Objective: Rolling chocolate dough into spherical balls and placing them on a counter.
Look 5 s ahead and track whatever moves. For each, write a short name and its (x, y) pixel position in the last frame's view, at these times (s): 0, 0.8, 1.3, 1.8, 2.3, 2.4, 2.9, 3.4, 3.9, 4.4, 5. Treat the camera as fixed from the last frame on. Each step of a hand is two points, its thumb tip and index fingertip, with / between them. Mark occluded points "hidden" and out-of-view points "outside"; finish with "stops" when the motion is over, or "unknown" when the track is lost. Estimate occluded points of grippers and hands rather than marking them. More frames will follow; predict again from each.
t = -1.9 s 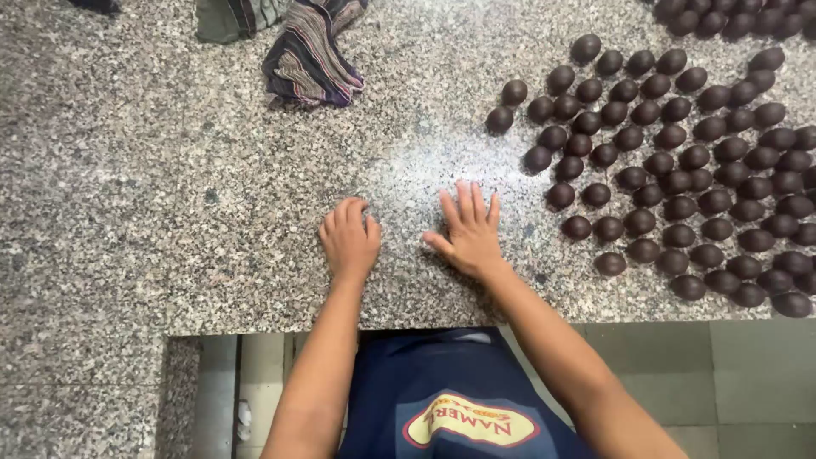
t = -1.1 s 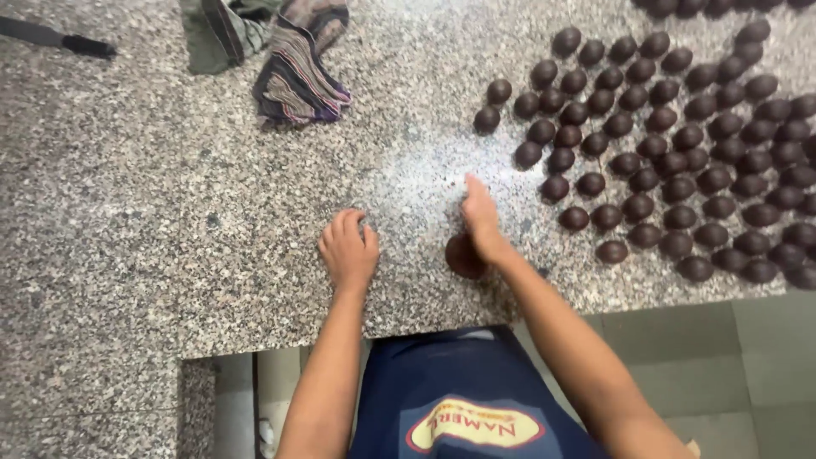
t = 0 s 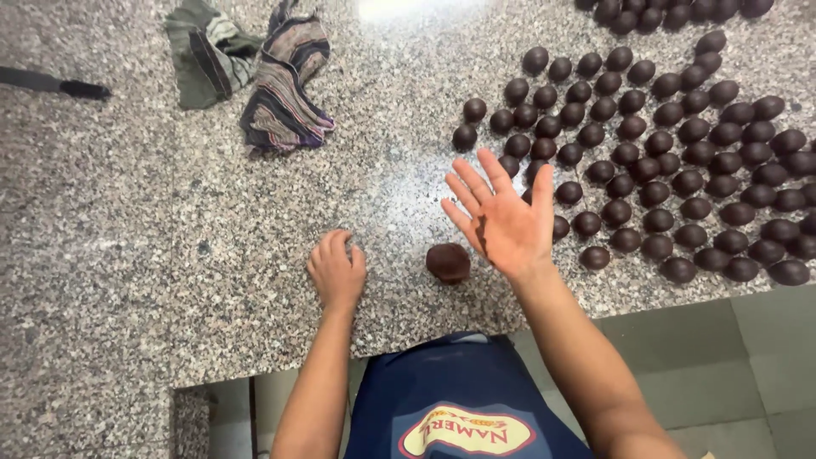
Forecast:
small piece of chocolate dough: (447, 263) (447, 263) (447, 263) (447, 263) (447, 263) (447, 263) (447, 263) (452, 255) (456, 247) (460, 239) (452, 264)
left hand: (356, 248)/(347, 234) (439, 221)/(424, 177) (491, 290)/(497, 219) (507, 267)/(506, 202) (517, 277)/(521, 218) (511, 267)/(511, 215) (406, 212)/(451, 199) (343, 234)/(383, 222) (353, 233)/(383, 230) (377, 231)/(402, 232) (397, 226)/(426, 230)
right hand: (551, 169)/(478, 152) (474, 207)/(422, 191) (499, 187)/(438, 169) (488, 199)/(433, 180) (490, 190)/(440, 180) (518, 184)/(461, 170) (508, 192)/(467, 190) (423, 235)/(425, 210) (427, 275)/(429, 248) (465, 214)/(447, 215) (448, 213)/(441, 238)

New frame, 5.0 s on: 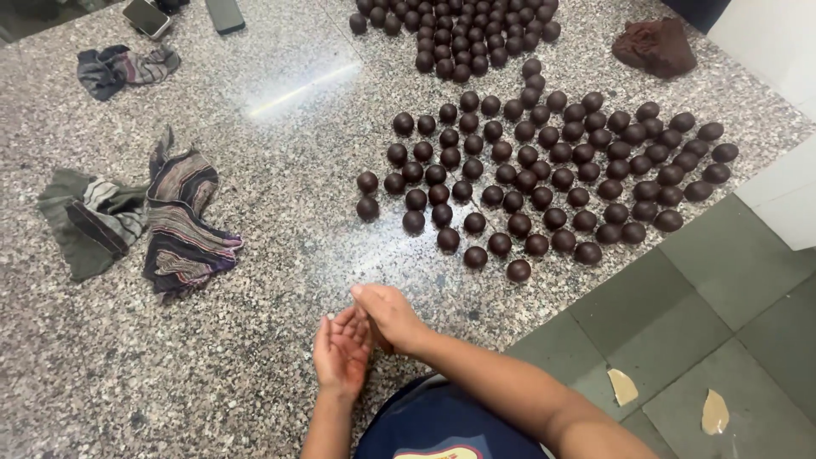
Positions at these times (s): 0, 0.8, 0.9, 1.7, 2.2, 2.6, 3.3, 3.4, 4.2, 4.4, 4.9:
small piece of chocolate dough: (380, 337) (343, 299) (338, 294) hidden hidden hidden (362, 340) stops
left hand: (322, 317)/(352, 309) (285, 335)/(304, 326) (275, 334)/(292, 325) (291, 327)/(308, 319) (321, 324)/(340, 304) (319, 330)/(359, 307) (294, 339)/(265, 333) (296, 336)/(267, 330) (284, 346)/(252, 341) stops
right hand: (359, 290)/(362, 315) (337, 318)/(327, 302) (335, 306)/(325, 294) (340, 330)/(345, 322) (325, 341)/(313, 315) (341, 308)/(335, 317) (296, 314)/(280, 193) (288, 335)/(321, 224) (253, 316)/(236, 217) (289, 372)/(282, 280) (308, 356)/(310, 280)

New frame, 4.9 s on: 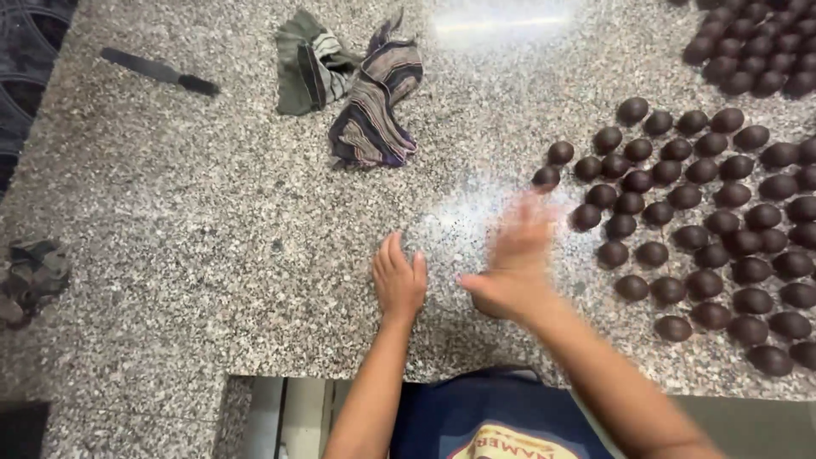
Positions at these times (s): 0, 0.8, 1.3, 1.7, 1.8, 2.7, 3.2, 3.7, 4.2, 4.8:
small piece of chocolate dough: (490, 301) hidden hidden hidden hidden (508, 294) (504, 340) (534, 298) (513, 296) (504, 305)
left hand: (419, 256)/(394, 234) (430, 253)/(408, 230) (429, 249)/(409, 227) (428, 252)/(408, 231) (429, 252)/(409, 231) (431, 253)/(413, 234) (432, 253)/(416, 234) (434, 258)/(420, 240) (499, 309)/(498, 280) (500, 310)/(502, 289)
right hand: (464, 278)/(509, 215) (474, 275)/(491, 233) (484, 284)/(498, 249) (473, 274)/(491, 238) (474, 277)/(493, 240) (484, 258)/(497, 227) (494, 347)/(493, 314) (528, 292)/(531, 278) (511, 301)/(513, 285) (517, 304)/(515, 296)

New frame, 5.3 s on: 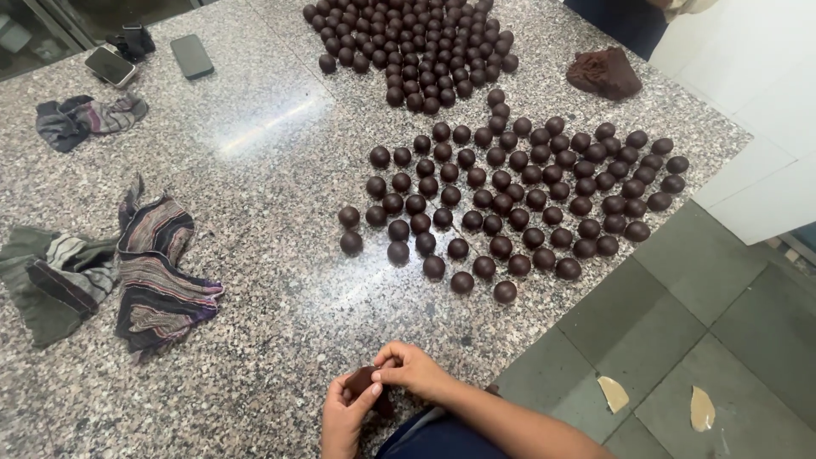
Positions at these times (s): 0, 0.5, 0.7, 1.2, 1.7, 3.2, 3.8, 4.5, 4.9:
small piece of chocolate dough: (369, 388) (367, 388) (379, 380) (377, 376) (342, 402) (359, 387) (307, 406) stops
left hand: (373, 387)/(362, 374) (372, 387)/(361, 382) (370, 390)/(363, 378) (367, 387)/(368, 382) (317, 369)/(358, 355) (279, 358)/(273, 333) (288, 394)/(262, 386) stops
right hand: (378, 376)/(377, 367) (374, 385)/(373, 383) (379, 373)/(375, 369) (381, 371)/(380, 367) (367, 429)/(360, 413) (341, 346)/(339, 300) (296, 343)/(292, 305) (327, 394)/(324, 346) (339, 306)/(342, 328)

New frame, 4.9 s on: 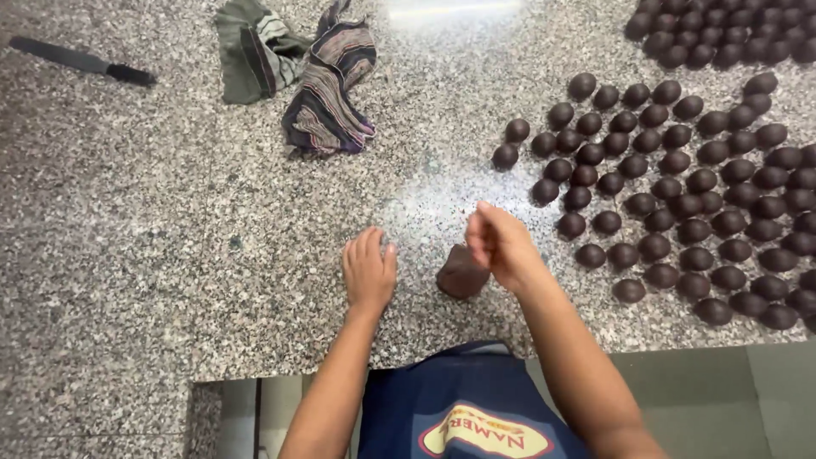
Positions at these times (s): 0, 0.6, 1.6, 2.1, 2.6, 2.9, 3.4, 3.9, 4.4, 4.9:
small piece of chocolate dough: (462, 273) (447, 283) (456, 282) (464, 268) (456, 277) (464, 282) (466, 287) (484, 270) (475, 270) (473, 256)
left hand: (392, 249)/(377, 231) (393, 249)/(378, 232) (393, 251)/(379, 235) (393, 252)/(377, 234) (410, 254)/(398, 234) (457, 280)/(449, 247) (461, 279)/(457, 268) (466, 276)/(473, 262) (465, 270)/(467, 255) (456, 249)/(463, 240)
right hand: (479, 206)/(470, 226) (439, 238)/(453, 255) (430, 220)/(444, 178) (409, 261)/(421, 222) (460, 264)/(450, 238) (464, 274)/(456, 252) (474, 281)/(469, 266) (490, 260)/(484, 257) (487, 270)/(477, 254) (496, 263)/(482, 243)

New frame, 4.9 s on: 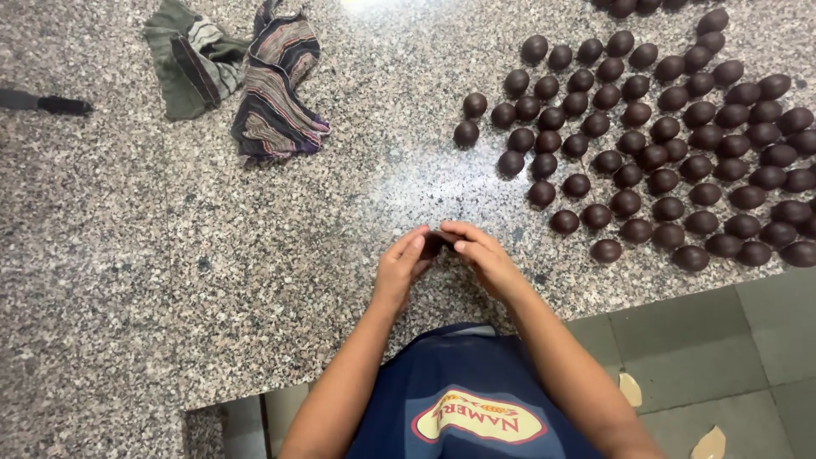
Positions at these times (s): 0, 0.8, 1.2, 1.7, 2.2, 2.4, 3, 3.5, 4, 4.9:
small piece of chocolate dough: (436, 244) (443, 268) stops
left hand: (418, 240)/(426, 228) (438, 283)/(435, 248) (434, 287)/(417, 251) (429, 280)/(418, 254) (418, 277)/(411, 266) (415, 278)/(409, 266) (433, 293)/(425, 241) (439, 291)/(438, 241) stops
right hand: (459, 247)/(442, 229) (456, 281)/(443, 249) (468, 280)/(465, 249) (465, 266)/(465, 251) (468, 271)/(466, 258) (468, 276)/(467, 263) (459, 281)/(459, 254) (455, 286)/(451, 247) (458, 284)/(450, 246) (455, 279)/(451, 248)

